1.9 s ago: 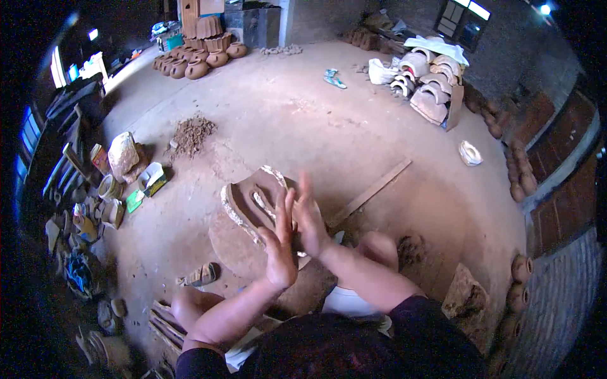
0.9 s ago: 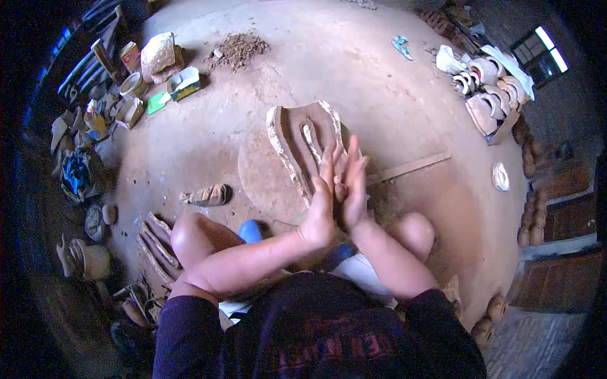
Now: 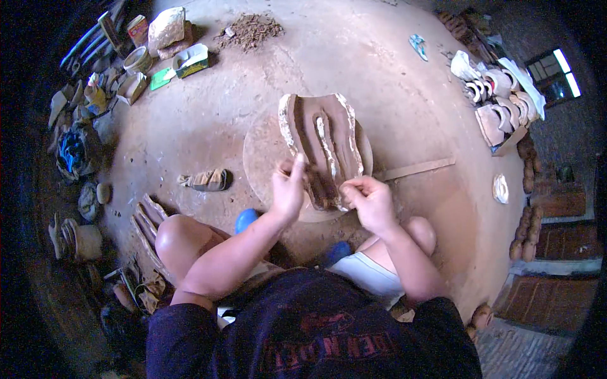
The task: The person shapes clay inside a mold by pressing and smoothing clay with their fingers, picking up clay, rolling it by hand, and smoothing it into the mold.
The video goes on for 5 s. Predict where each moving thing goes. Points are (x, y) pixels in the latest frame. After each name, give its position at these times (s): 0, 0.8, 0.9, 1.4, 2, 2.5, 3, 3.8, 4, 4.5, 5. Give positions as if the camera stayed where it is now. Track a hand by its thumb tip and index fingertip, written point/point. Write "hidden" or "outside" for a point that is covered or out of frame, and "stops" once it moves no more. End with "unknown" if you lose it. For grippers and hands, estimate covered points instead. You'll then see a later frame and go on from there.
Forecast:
clay-lined plaster mold: (322, 147) (320, 161) (316, 164) (308, 161) (313, 161) (314, 160) (316, 160) (318, 159) (321, 158) (320, 154) (317, 148)
hand-rolled piece of brown clay: (287, 169) (253, 139) (251, 142) (249, 134) (257, 129) (256, 132) (256, 141) (267, 165) (272, 170) (279, 162) (289, 171)
left hand: (313, 163)/(312, 173) (258, 132)/(258, 137) (258, 136)/(256, 141) (260, 129)/(257, 133) (267, 128)/(261, 130) (267, 131)/(260, 131) (267, 139)/(258, 137) (276, 161)/(267, 163) (282, 169)/(276, 171) (286, 162)/(281, 164) (298, 170)/(294, 166)
right hand: (347, 188)/(346, 185) (345, 153)/(344, 149) (335, 149)/(334, 144) (315, 156)/(314, 152) (328, 152)/(331, 150) (339, 149)/(339, 143) (347, 142)/(349, 140) (343, 128)/(347, 131) (340, 124)/(345, 128) (323, 123)/(329, 128) (323, 134)/(328, 135)

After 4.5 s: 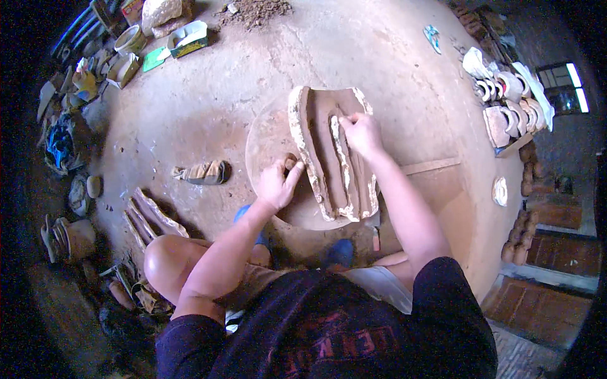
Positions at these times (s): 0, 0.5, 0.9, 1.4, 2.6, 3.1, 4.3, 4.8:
hand-rolled piece of brown clay: (290, 162) (301, 173) (300, 171) (293, 178) (299, 167) (301, 171) stops
left hand: (299, 164)/(291, 164) (312, 174)/(306, 167) (311, 171)/(305, 169) (315, 169)/(319, 181) (308, 169)/(301, 166) (313, 173)/(304, 166) (334, 198)/(308, 169) (333, 201)/(307, 164)
right hand: (341, 118)/(346, 124) (340, 131)/(345, 132) (343, 141)/(348, 141) (348, 185)/(356, 169) (344, 130)/(349, 129) (345, 142)/(350, 147) (360, 161)/(362, 165) (361, 180)/(364, 179)

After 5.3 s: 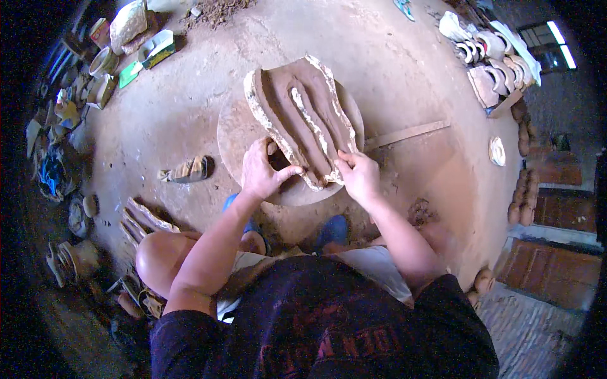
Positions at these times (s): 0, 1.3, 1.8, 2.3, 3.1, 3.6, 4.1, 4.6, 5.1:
clay-lined plaster mold: (303, 119) (306, 122) (305, 118) (302, 118) (306, 128) (304, 132) (304, 130) (305, 121) (305, 121)
hand-rolled piece of brown clay: (271, 148) (266, 143) (274, 146) (273, 149) (257, 143) (253, 137) (256, 139) (287, 153) (313, 171)
left hand: (303, 171)/(273, 138) (296, 169)/(270, 136) (306, 169)/(275, 137) (304, 167)/(274, 139) (276, 147)/(263, 140) (265, 138)/(258, 136) (268, 138)/(262, 137) (298, 151)/(297, 155) (318, 165)/(321, 176)
right hand: (338, 159)/(341, 153) (350, 185)/(348, 181) (340, 129)/(342, 130) (333, 143)/(340, 146) (335, 185)/(337, 191) (317, 127)/(318, 129) (315, 175)/(319, 169) (329, 176)/(328, 157) (318, 183)/(323, 174)

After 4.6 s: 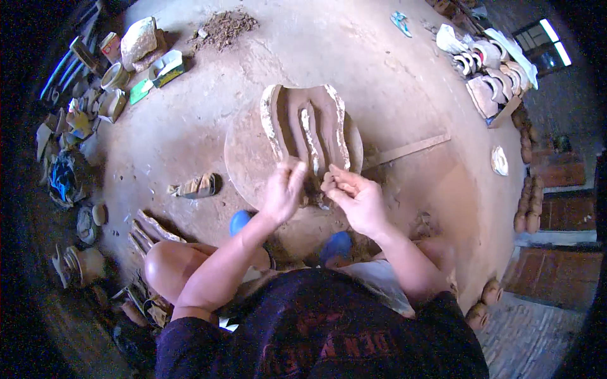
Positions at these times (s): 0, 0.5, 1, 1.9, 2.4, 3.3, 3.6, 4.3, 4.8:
hand-rolled piece of brown clay: (290, 168) (314, 184) (256, 146) (271, 157) (272, 159) (275, 160) (278, 160) (274, 159) (297, 174)
left hand: (300, 165)/(299, 170) (319, 178)/(323, 189) (263, 146)/(259, 148) (279, 160)/(271, 152) (281, 161)/(271, 154) (284, 163)/(274, 157) (285, 163)/(276, 158) (281, 162)/(272, 155) (304, 172)/(302, 173)
right hand: (329, 188)/(329, 170) (320, 195)/(324, 187) (327, 122)/(326, 116) (329, 150)/(330, 139) (342, 190)/(345, 165) (323, 138)/(331, 138) (329, 141)/(337, 141) (343, 175)/(348, 173) (341, 195)/(343, 188)

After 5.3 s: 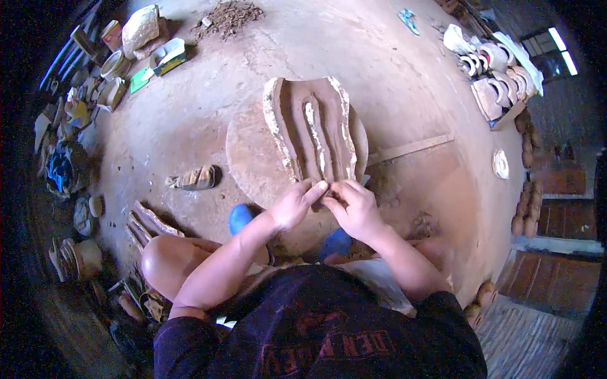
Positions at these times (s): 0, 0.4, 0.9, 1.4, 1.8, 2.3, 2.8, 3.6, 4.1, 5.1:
hand-rolled piece of brown clay: (320, 194) (256, 138) (277, 155) (284, 159) (284, 162) (283, 159) (273, 158) (320, 208) (262, 132) (227, 104)
round pottery turntable: (297, 152) (294, 150) (296, 153) (294, 151) (294, 151) (294, 151) (294, 151) (309, 147) (303, 145) (301, 144)
left hand: (324, 184)/(324, 196) (264, 139)/(264, 139) (283, 159)/(278, 156) (290, 164)/(284, 161) (295, 164)/(284, 160) (308, 171)/(285, 160) (298, 170)/(275, 155) (324, 193)/(325, 206) (277, 138)/(273, 134) (236, 102)/(235, 101)
right hand: (325, 199)/(332, 192) (331, 139)/(336, 137) (323, 130)/(329, 132) (330, 138)/(337, 142) (335, 144)/(342, 148) (339, 154)/(344, 159) (334, 184)/(340, 182) (320, 213)/(332, 205) (338, 172)/(338, 167) (320, 118)/(317, 115)

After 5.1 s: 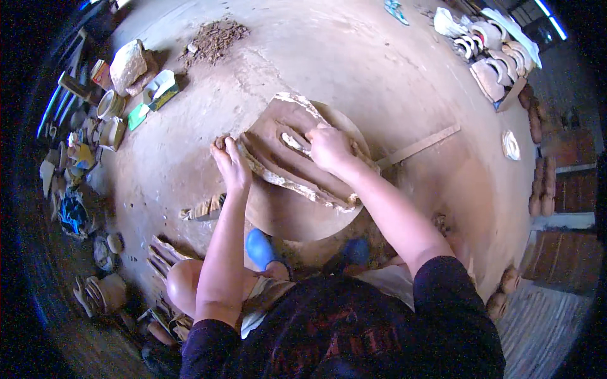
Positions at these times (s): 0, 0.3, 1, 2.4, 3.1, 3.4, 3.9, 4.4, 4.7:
hand-rolled piece of brown clay: (221, 143) (229, 153) (232, 152) (235, 138) stops
left hand: (229, 140)/(228, 138) (235, 151)/(234, 149) (242, 154)/(239, 144) (240, 137)/(235, 136) (248, 134)/(237, 133) (248, 135)/(237, 134) (246, 134)/(239, 131) (244, 133)/(239, 131) (245, 133)/(234, 132)
right hand: (315, 142)/(312, 138) (309, 162)/(314, 141) (295, 147)/(297, 131) (312, 153)/(282, 148) (343, 180)/(325, 178) (310, 150)/(306, 144) (351, 195)/(323, 182) (341, 202)/(318, 183) (367, 224)/(343, 202)

